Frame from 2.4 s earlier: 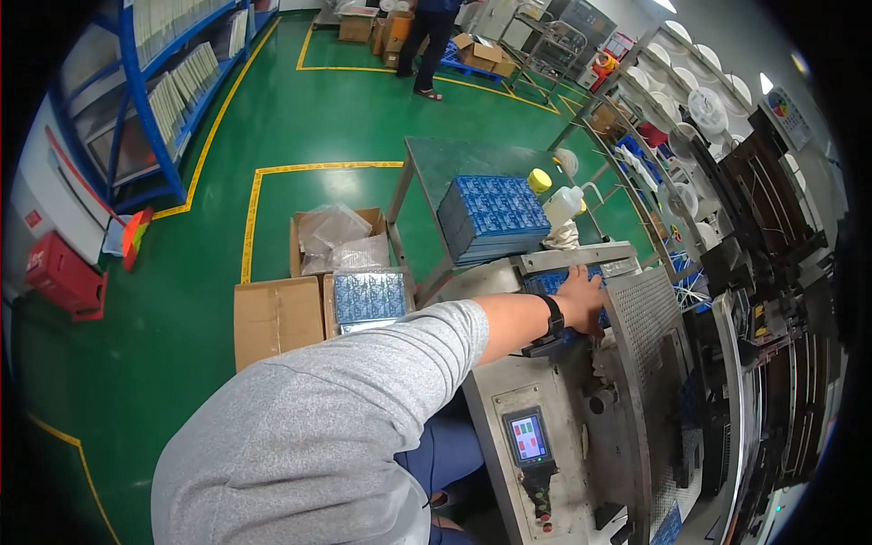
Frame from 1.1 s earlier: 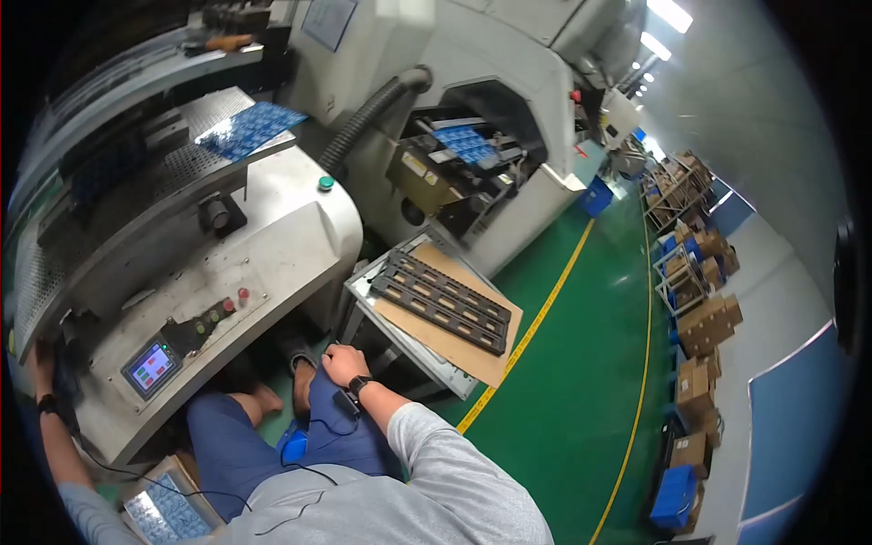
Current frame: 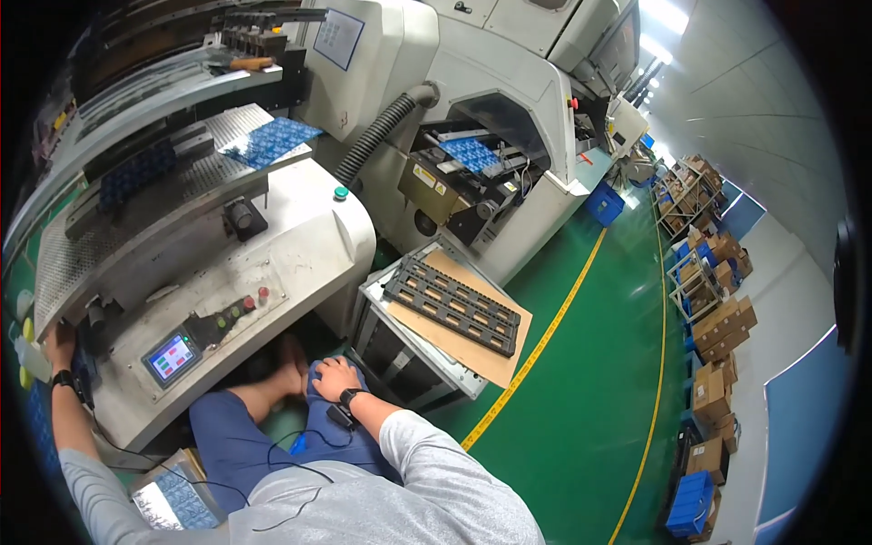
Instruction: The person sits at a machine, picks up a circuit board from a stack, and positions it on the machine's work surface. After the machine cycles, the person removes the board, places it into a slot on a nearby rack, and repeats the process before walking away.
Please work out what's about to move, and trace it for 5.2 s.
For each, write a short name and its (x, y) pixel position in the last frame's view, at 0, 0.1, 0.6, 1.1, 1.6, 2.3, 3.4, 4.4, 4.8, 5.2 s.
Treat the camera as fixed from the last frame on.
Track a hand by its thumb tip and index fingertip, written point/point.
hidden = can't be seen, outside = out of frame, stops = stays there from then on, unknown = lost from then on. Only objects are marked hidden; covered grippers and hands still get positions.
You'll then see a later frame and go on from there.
left hand: (63, 320)/(58, 315) (59, 325)/(56, 321) (64, 335)/(61, 329) (65, 338)/(58, 324) (64, 336)/(59, 323) (61, 340)/(58, 329) (70, 330)/(64, 317) (72, 329)/(66, 313) unknown
right hand: (318, 382)/(321, 369) (316, 381)/(319, 367) (321, 380)/(323, 367) (310, 378)/(313, 370) (313, 376)/(315, 369) (315, 376)/(318, 369) (322, 374)/(324, 368) (323, 373)/(325, 367) (325, 372)/(326, 361) (249, 344)/(236, 336)

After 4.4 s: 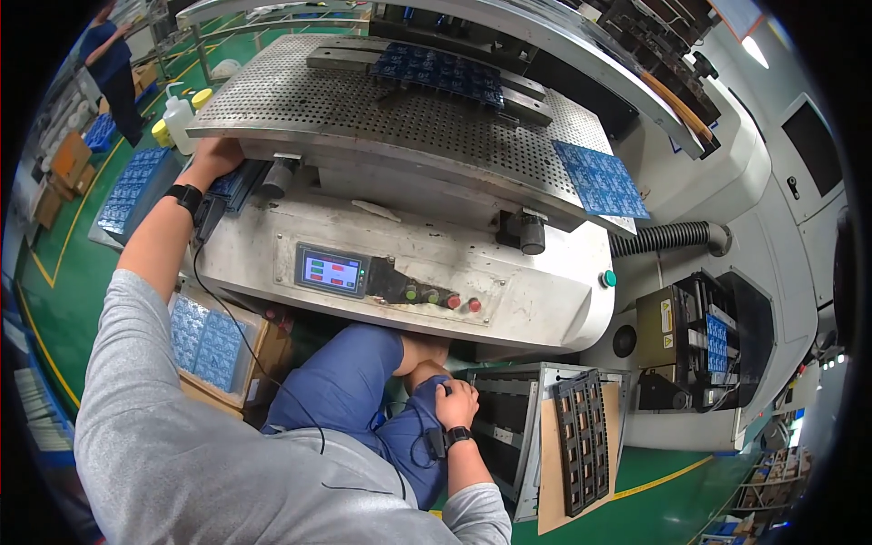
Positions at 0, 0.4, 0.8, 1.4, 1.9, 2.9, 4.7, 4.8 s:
blue circuit board: (601, 181) (601, 181) (601, 181) (601, 181) (601, 181) (597, 194) (703, 345) (705, 346)
right hand: (441, 388)/(448, 384) (444, 390)/(454, 382) (438, 397)/(437, 392) (476, 431)/(482, 440) (599, 236)/(588, 235) (605, 244)/(591, 240) (698, 372)/(694, 371) (699, 372)/(695, 372)

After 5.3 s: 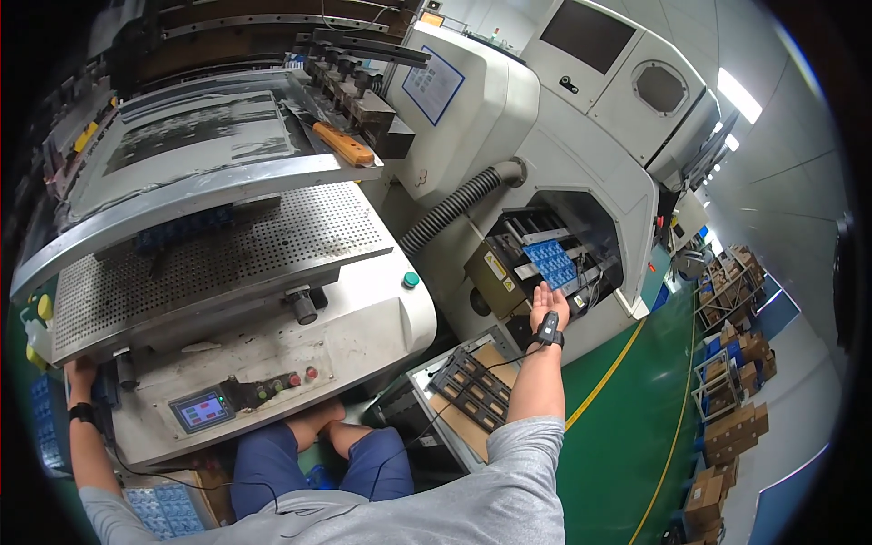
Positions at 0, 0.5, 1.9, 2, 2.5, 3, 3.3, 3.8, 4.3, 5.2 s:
blue circuit board: (184, 228) (184, 228) (186, 225) (196, 221) (321, 238) (358, 234) (352, 240) stops
blue circuit board: (102, 380) (102, 380) (102, 380) (102, 380) (102, 380) (102, 380) (102, 380) (106, 354) (102, 358) (57, 286)
left hand: (89, 351)/(83, 335) (94, 356)/(88, 340) (104, 337)/(89, 318) (103, 339)/(89, 321) (100, 342)/(91, 326) (98, 340)/(89, 323) (99, 337)/(90, 321) (103, 356)/(87, 344) (97, 400)/(119, 406) (45, 325)/(53, 334)
right hand: (558, 289)/(552, 286) (516, 254)/(512, 251) (274, 205)/(286, 210) (290, 204)/(298, 210) (427, 230)/(428, 243) (439, 219)/(433, 227) (429, 303)/(424, 301) (364, 431)/(357, 414) (290, 364)/(273, 349) (236, 234)/(245, 191)

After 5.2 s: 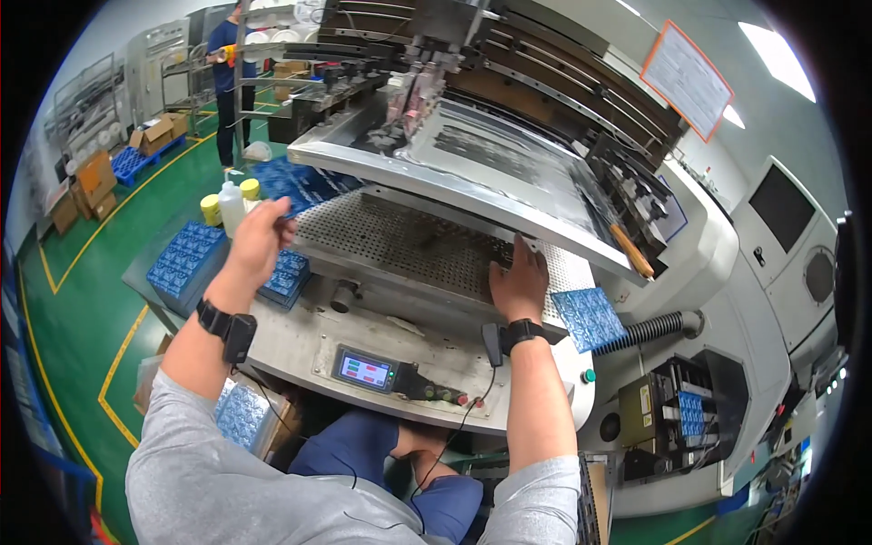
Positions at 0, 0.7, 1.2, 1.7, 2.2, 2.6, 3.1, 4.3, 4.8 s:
blue circuit board: (305, 184) (467, 227) (465, 221) (466, 219) (464, 220) (465, 221) (467, 224) stops
left hand: (283, 200)/(285, 213) (421, 202)/(412, 211) (423, 223)/(417, 218) (422, 221)/(416, 216) (421, 222)/(414, 217) (419, 223)/(413, 216) (420, 225)/(414, 217) (420, 225)/(415, 220) (423, 228)/(434, 229)
right hand: (497, 265)/(521, 237) (502, 264)/(533, 239) (499, 264)/(511, 248) stops

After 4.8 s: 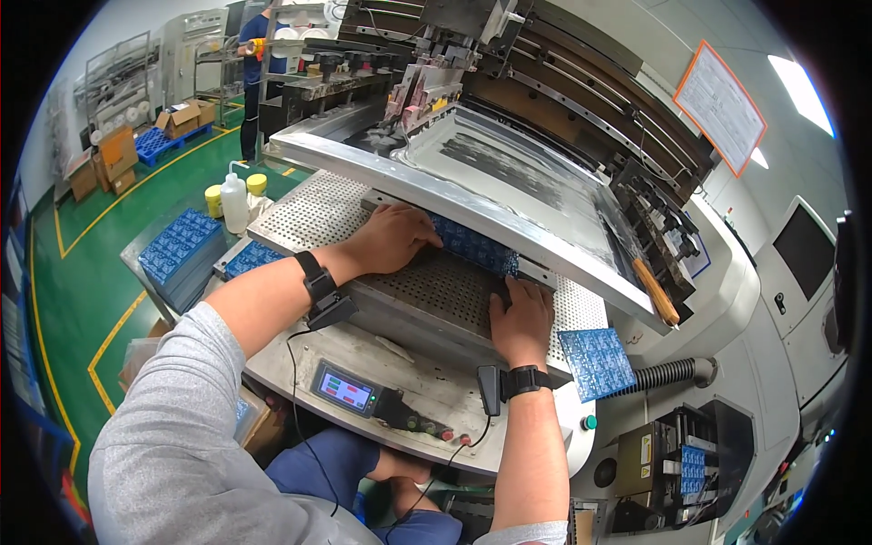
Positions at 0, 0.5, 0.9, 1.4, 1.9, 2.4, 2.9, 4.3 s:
blue circuit board: (597, 362) (597, 362) (597, 362) (597, 362) (597, 362) (599, 365) (598, 366) (605, 382)
left hand: (423, 242)/(434, 245) (425, 246)/(438, 245) (432, 252)/(439, 246) (347, 276)/(350, 245) (288, 261)/(283, 230) (293, 262)/(301, 243) (295, 262)/(302, 246) (286, 258)/(287, 246)
right hand: (498, 296)/(512, 278) (501, 296)/(514, 274) (499, 295)/(508, 273) (479, 332)/(483, 317) (540, 431)/(556, 413) (578, 408)/(598, 410) (580, 415)/(600, 412) (420, 500)/(433, 503)

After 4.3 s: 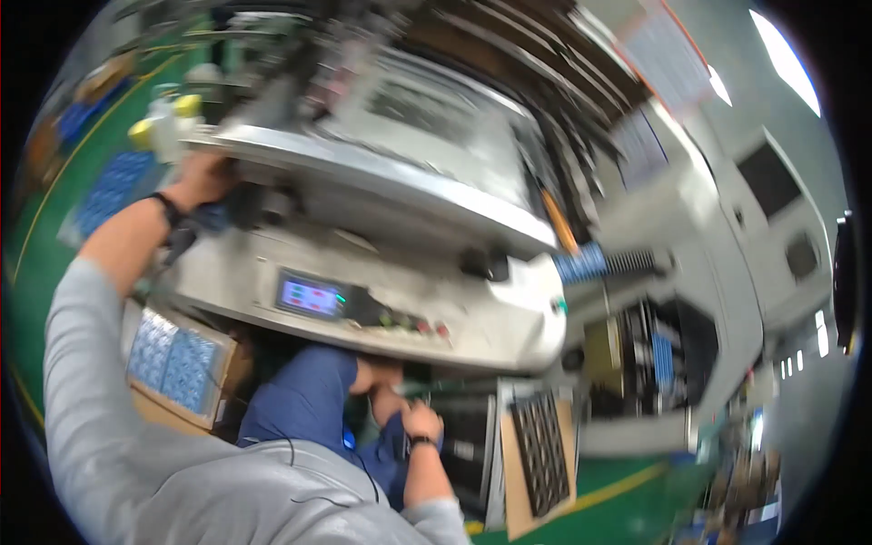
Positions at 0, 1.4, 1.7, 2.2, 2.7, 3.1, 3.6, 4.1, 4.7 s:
left hand: (229, 172)/(228, 160) (218, 157)/(223, 143) (215, 155)/(221, 141) (206, 139)/(217, 128) (207, 146)/(214, 135) (220, 159)/(223, 143) (214, 156)/(219, 145) stops
right hand: (402, 407)/(415, 408) (358, 408)/(363, 406) (356, 408)/(360, 405) (353, 403)/(357, 401) (354, 397)/(358, 394) (353, 401)/(355, 398) (350, 401)/(354, 397) (346, 388)/(346, 387) (348, 391)/(349, 391)

